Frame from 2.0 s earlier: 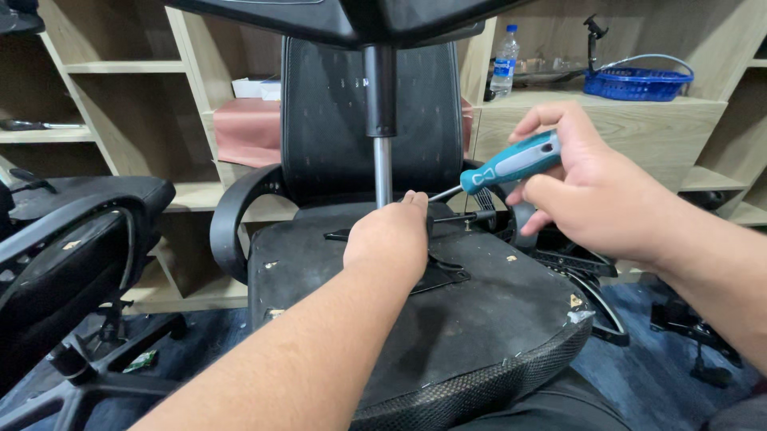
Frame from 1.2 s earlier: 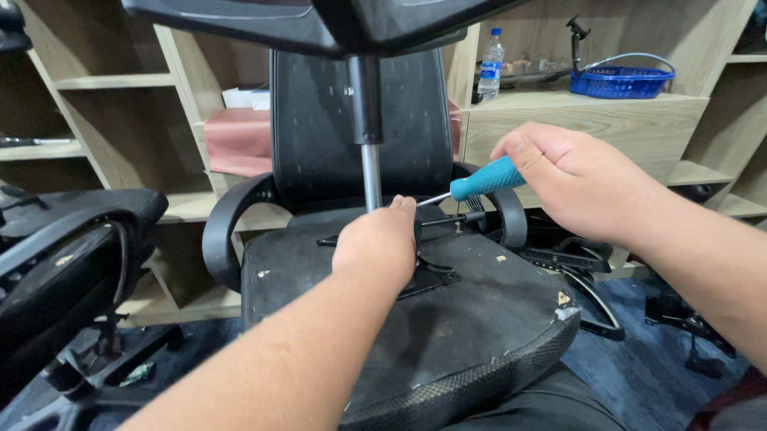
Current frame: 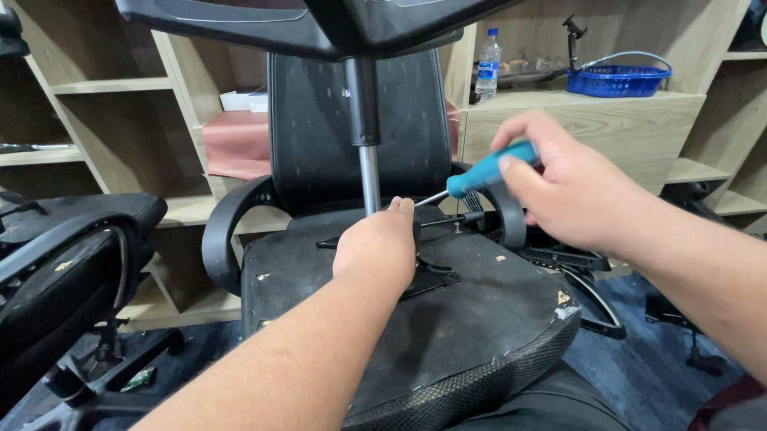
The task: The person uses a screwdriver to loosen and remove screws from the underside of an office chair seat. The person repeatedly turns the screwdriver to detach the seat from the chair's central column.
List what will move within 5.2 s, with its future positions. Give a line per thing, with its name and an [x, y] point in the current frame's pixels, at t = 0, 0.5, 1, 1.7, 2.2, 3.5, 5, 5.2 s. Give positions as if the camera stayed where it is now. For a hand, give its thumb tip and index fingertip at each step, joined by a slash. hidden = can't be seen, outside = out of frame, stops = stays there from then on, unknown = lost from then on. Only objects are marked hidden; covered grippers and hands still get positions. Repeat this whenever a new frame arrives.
teal and grey screwdriver: [478, 175] [468, 176] [472, 176] [478, 180] [471, 180] [464, 159] [459, 210] [474, 151]
left hand: [393, 237]/[403, 199] [391, 243]/[397, 212] [393, 235]/[403, 201] [398, 224]/[402, 215] [391, 240]/[396, 219] [314, 143]/[243, 95] [368, 252]/[294, 213] [411, 289]/[362, 231]
right hand: [501, 168]/[498, 151] [496, 179]/[491, 144] [497, 189]/[494, 148] [504, 157]/[514, 155] [502, 160]/[488, 155] [491, 193]/[511, 179] [479, 214]/[465, 198] [493, 171]/[480, 145]

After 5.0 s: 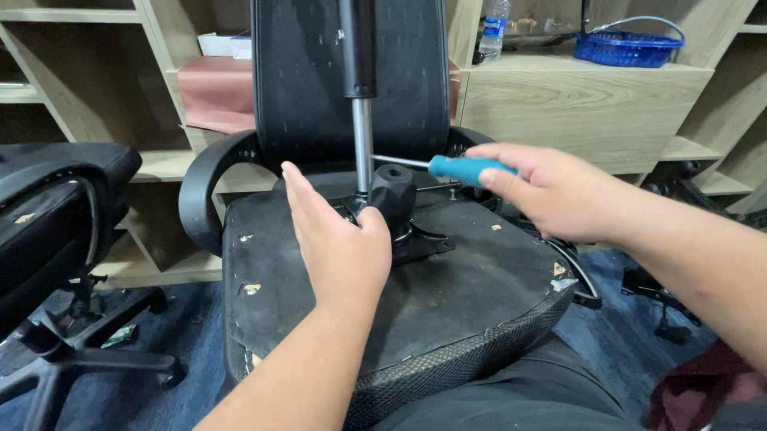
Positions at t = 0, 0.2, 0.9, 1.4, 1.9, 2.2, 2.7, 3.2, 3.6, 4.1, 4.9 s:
teal and grey screwdriver: [461, 169] [485, 102] [459, 163] [461, 156] [480, 115] [457, 161] [462, 141] [529, 112] [500, 116] [478, 114] [488, 110]
left hand: [361, 209]/[281, 161] [404, 251]/[354, 188] [390, 224]/[321, 153] [388, 223]/[318, 149] [401, 241]/[363, 181] [393, 218]/[309, 155] [401, 241]/[355, 191] [399, 228]/[336, 169] [414, 241]/[358, 164] [407, 239]/[368, 163] [405, 235]/[376, 164]
right hand: [483, 174]/[468, 157] [505, 125]/[491, 96] [482, 173]/[463, 143] [484, 160]/[466, 145] [511, 131]/[491, 104] [483, 168]/[465, 144] [505, 134]/[481, 130] [603, 38]/[596, 58] [548, 80]/[550, 63] [528, 103]/[525, 61] [533, 85]/[540, 47]

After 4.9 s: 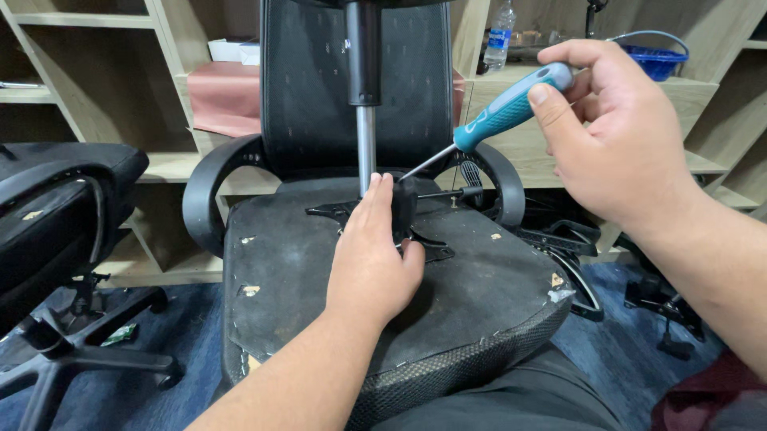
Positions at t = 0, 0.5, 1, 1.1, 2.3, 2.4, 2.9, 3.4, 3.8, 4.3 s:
teal and grey screwdriver: [490, 121] [470, 124] [450, 91] [454, 99] [465, 104] [463, 102] [463, 99] [472, 92] [468, 107] [475, 108]
left hand: [408, 243]/[380, 173] [415, 221]/[394, 153] [407, 173]/[412, 166] [405, 178]/[409, 168] [411, 176]/[412, 177] [412, 174]/[410, 171] [413, 170]/[413, 171] [413, 170]/[415, 171] [412, 173]/[413, 174] [412, 176]/[413, 177]
right hand: [535, 98]/[541, 61] [516, 108]/[516, 68] [451, 40]/[479, 66] [450, 48]/[476, 66] [482, 67]/[474, 66] [488, 72]/[468, 55] [479, 77]/[468, 42] [487, 74]/[478, 38] [480, 73]/[480, 73] [490, 63]/[486, 79]

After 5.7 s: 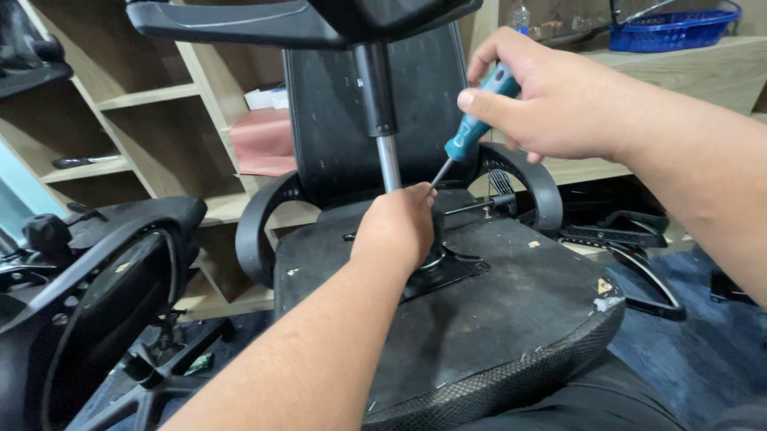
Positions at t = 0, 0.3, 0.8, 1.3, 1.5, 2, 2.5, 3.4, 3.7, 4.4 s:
teal and grey screwdriver: [471, 126] [474, 128] [477, 129] [483, 129] [478, 126] [482, 129] [473, 130] [480, 133] [485, 136] [478, 130]
left hand: [427, 201]/[428, 204] [420, 232]/[419, 217] [421, 218]/[434, 191] [421, 221]/[438, 193] [421, 220]/[436, 190] [422, 219]/[440, 192] [423, 218]/[434, 204] [434, 242]/[433, 185] [426, 249]/[433, 189] [441, 232]/[435, 191]
right hand: [470, 107]/[480, 89] [480, 83]/[479, 85] [489, 96]/[489, 90] [495, 101]/[500, 88] [480, 99]/[481, 77] [491, 106]/[499, 96] [481, 87]/[486, 90] [491, 106]/[492, 88] [491, 98]/[494, 92] [491, 107]/[478, 81]

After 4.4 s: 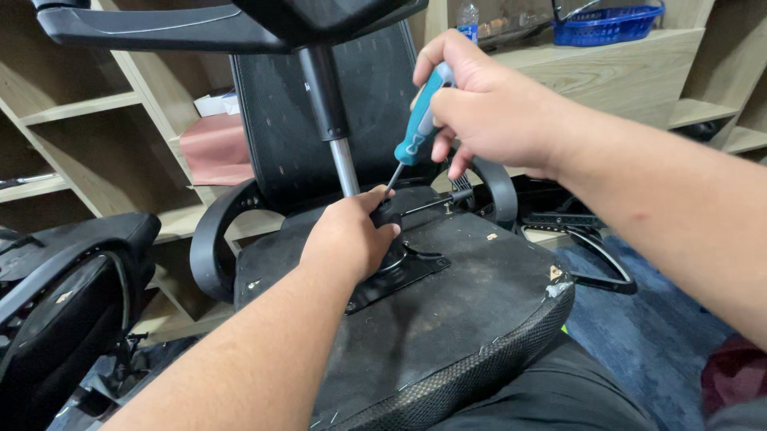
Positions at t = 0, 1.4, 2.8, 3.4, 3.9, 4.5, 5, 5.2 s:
left hand: [396, 233]/[387, 192] [396, 243]/[383, 188] [393, 244]/[380, 188] [393, 244]/[380, 189] [392, 243]/[383, 188] [398, 249]/[379, 184] [382, 263]/[368, 184] [381, 261]/[370, 185]
right hand: [426, 107]/[412, 81] [428, 103]/[421, 91] [423, 103]/[429, 97] [421, 89]/[432, 101] [419, 96]/[433, 93] [418, 96]/[413, 79] [418, 102]/[434, 93] [428, 118]/[428, 94]

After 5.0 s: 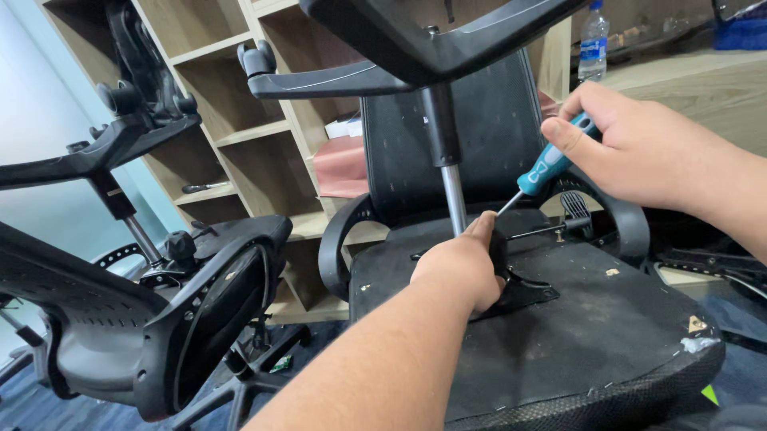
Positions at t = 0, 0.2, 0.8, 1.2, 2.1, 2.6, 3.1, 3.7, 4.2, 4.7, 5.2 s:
teal and grey screwdriver: [548, 164] [543, 164] [539, 168] [540, 172] [549, 174] [555, 171] [545, 175] [548, 178] [547, 184] [545, 176] [560, 183]
left hand: [493, 289]/[483, 210] [492, 288]/[485, 211] [503, 311]/[486, 215] [488, 309]/[486, 215] [499, 314]/[488, 214] [513, 315]/[491, 213] [513, 316]/[486, 217] [502, 311]/[489, 214] stops
right hand: [549, 136]/[566, 126] [558, 151]/[558, 125] [561, 152]/[549, 130] [557, 161]/[560, 146] [553, 151]/[568, 154] [568, 164]/[568, 134] [569, 158]/[559, 135] [564, 150]/[573, 146] [560, 154]/[569, 153] [557, 153]/[568, 147] [573, 166]/[586, 153]

